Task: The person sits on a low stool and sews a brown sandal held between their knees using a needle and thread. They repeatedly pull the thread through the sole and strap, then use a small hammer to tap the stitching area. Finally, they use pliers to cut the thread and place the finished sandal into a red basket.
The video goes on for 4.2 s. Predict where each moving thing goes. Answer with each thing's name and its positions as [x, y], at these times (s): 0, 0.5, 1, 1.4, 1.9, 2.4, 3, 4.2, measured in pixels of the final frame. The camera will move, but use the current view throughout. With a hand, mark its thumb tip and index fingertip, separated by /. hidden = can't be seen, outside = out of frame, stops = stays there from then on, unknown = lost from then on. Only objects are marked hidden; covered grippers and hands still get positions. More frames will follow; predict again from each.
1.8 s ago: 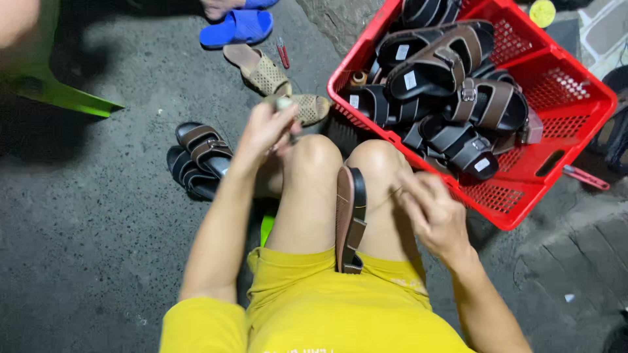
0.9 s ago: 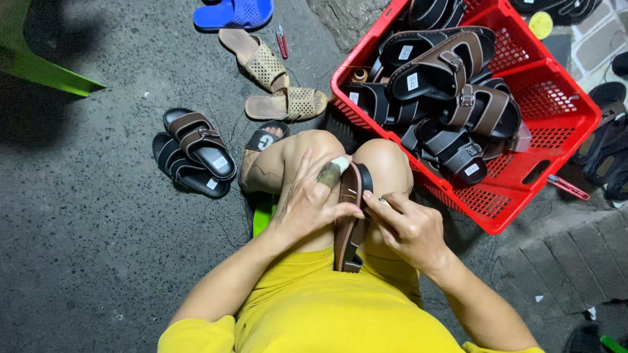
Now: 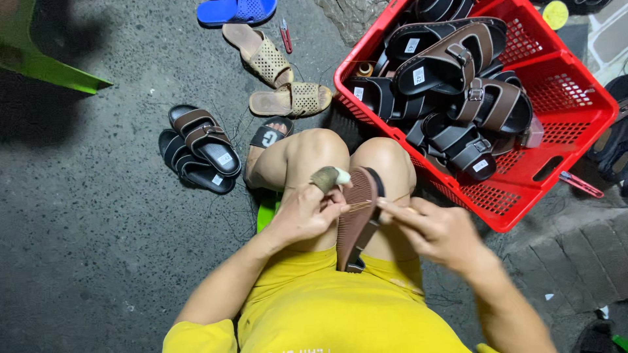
wooden-handled sewing awl: [394, 208] [402, 239] [396, 230] [399, 228] [499, 200] [401, 199] [396, 210] [392, 202]
brown sewing thread: [358, 205] [336, 186] [351, 196] [351, 198] [371, 218] [343, 143] [394, 187] [354, 198]
left hand: [348, 209]/[345, 200] [318, 167]/[305, 169] [341, 197]/[337, 180] [338, 207]/[333, 199] [335, 215]/[344, 214] [348, 58]/[350, 80] [359, 219]/[358, 166] [351, 198]/[353, 194]
right hand: [405, 225]/[386, 206] [398, 244]/[387, 233] [386, 231]/[383, 225] [388, 229]/[383, 220] [517, 214]/[512, 193] [378, 205]/[380, 193] [392, 222]/[376, 205] [387, 215]/[373, 200]

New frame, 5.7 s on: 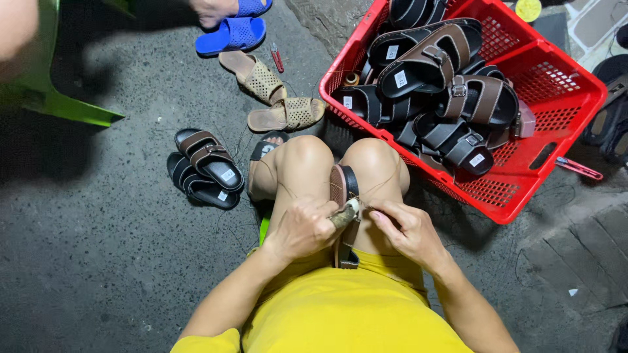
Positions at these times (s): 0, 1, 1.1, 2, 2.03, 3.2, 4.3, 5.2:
brown sandal: [345, 216] [345, 216] [345, 216] [344, 213] [344, 214] [341, 232] [341, 232] [336, 220]
wooden-handled sewing awl: [387, 216] [383, 212] [378, 184] [380, 191] [380, 190] [392, 194] [392, 194] [365, 193]
brown sewing thread: [339, 188] [358, 204] [325, 127] [336, 185] [336, 185] [295, 189] [306, 193] hidden
left hand: [339, 222]/[332, 222] [334, 84]/[335, 119] [319, 52]/[322, 73] [350, 206]/[339, 161] [352, 204]/[339, 161] [276, 225]/[268, 196] [291, 209]/[285, 183] [354, 229]/[327, 223]
right hand: [374, 214]/[367, 207] [365, 221]/[361, 216] [359, 198]/[356, 191] [373, 195]/[357, 190] [369, 194]/[356, 190] [427, 262]/[409, 253] [395, 261]/[385, 249] [350, 206]/[347, 184]

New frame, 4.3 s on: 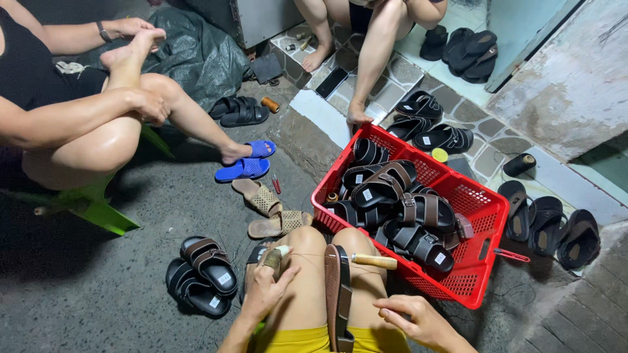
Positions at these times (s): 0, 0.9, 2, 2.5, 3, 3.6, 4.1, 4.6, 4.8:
brown sandal: [338, 296] [331, 291] [321, 307] [324, 306] [329, 312] [320, 304] stops
wooden-handled sewing awl: [373, 261] [352, 260] [341, 318] [342, 313] [346, 302] [346, 304] [325, 300] [333, 300] [339, 299]
brown sewing thread: [309, 256] hidden [249, 342] hidden hidden hidden hidden hidden [310, 299]
left hand: [297, 269]/[293, 250] [347, 298]/[323, 296] [331, 325]/[320, 309] [333, 328]/[315, 321] [303, 320]/[299, 324] [323, 314]/[327, 307] [288, 296]/[286, 287] [294, 294]/[292, 290] [301, 293]/[294, 291]
right hand: [383, 310]/[373, 303] [342, 269]/[338, 250] [341, 326]/[321, 298] [337, 330]/[320, 297] [338, 313]/[324, 289] [343, 319]/[325, 294] [328, 312]/[306, 292] [340, 313]/[320, 301] [337, 308]/[323, 297]

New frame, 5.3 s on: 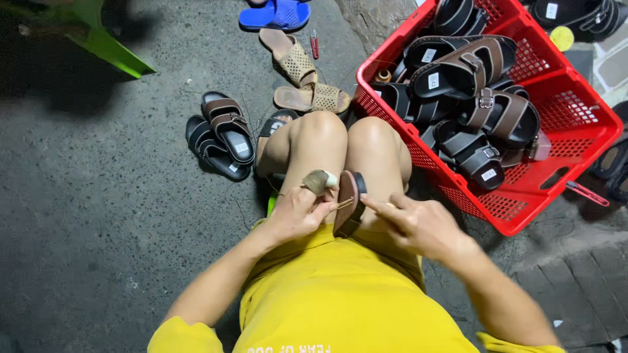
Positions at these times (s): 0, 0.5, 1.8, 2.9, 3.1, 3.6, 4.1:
wooden-handled sewing awl: [391, 208] [380, 230] [373, 228] [371, 228] [428, 224] [389, 210] [386, 203]
brown sewing thread: [343, 204] [332, 188] [325, 194] [313, 199] [346, 211] [341, 192] [336, 151]
left hand: [334, 201]/[327, 202] [316, 183]/[293, 199] [303, 188]/[286, 203] [293, 204]/[273, 218] [296, 211]/[284, 216] [327, 148]/[336, 162] [324, 40]/[330, 61]
right hand: [390, 225]/[372, 203] [377, 238]/[367, 226] [363, 230]/[360, 215] [362, 232]/[357, 220] [425, 225]/[424, 217] [368, 221]/[371, 197] [367, 211]/[369, 199]

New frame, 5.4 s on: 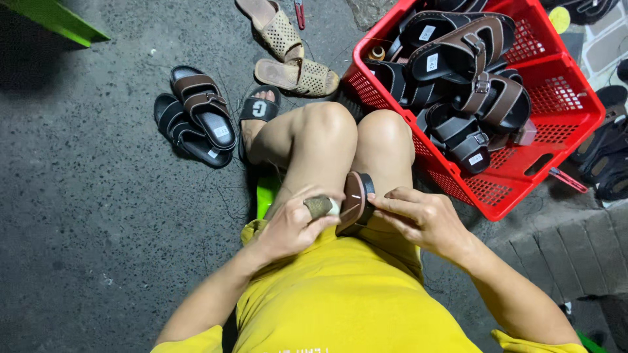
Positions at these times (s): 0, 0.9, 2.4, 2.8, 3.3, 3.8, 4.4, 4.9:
wooden-handled sewing awl: [391, 206] [413, 227] [397, 220] [407, 223] [541, 179] [405, 217] [396, 202] [393, 197]
brown sewing thread: [348, 211] [374, 211] [342, 190] [344, 199] [343, 203] [350, 161] [356, 197] [356, 197]
left hand: [343, 222]/[338, 215] [326, 189]/[312, 193] [307, 190]/[305, 173] [309, 208]/[305, 213] [313, 222]/[321, 210] [368, 97]/[370, 115] [361, 218]/[355, 163] [373, 215]/[357, 168]
right hand: [381, 217]/[372, 209] [420, 239]/[403, 222] [384, 222]/[378, 216] [393, 222]/[384, 215] [537, 173]/[535, 176] [385, 224]/[385, 221] [396, 211]/[373, 196] [390, 206]/[374, 199]

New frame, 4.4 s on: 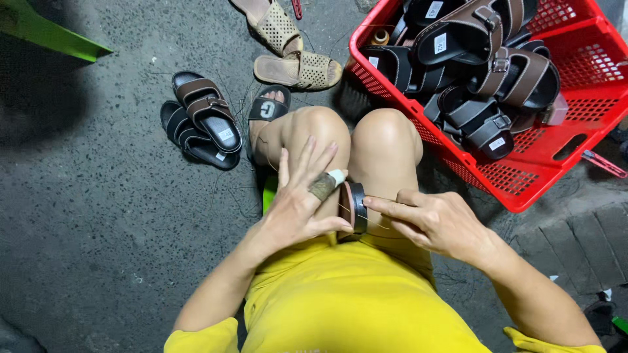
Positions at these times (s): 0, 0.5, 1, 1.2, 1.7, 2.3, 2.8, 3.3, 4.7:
wooden-handled sewing awl: [392, 211] [390, 205] [386, 209] [387, 207] [437, 214] [430, 214] [399, 220] [424, 215] [387, 216]
brown sewing thread: [351, 211] [351, 211] [338, 222] [343, 213] [389, 207] [395, 211] [376, 204] [372, 212] [363, 217]
left hand: [354, 231]/[346, 173] [368, 227]/[350, 176] [330, 240]/[336, 236] [343, 215]/[337, 214] [336, 198]/[320, 208] [374, 218]/[347, 220] [335, 235]/[327, 236] [334, 239]/[326, 237] [361, 251]/[323, 226]
right hand: [392, 221]/[368, 205] [386, 215]/[370, 207] [377, 218]/[369, 213] [379, 217]/[371, 212] [447, 228]/[421, 210] [421, 218]/[406, 207] [393, 227]/[393, 222] [420, 213]/[404, 208] [365, 225]/[359, 212]

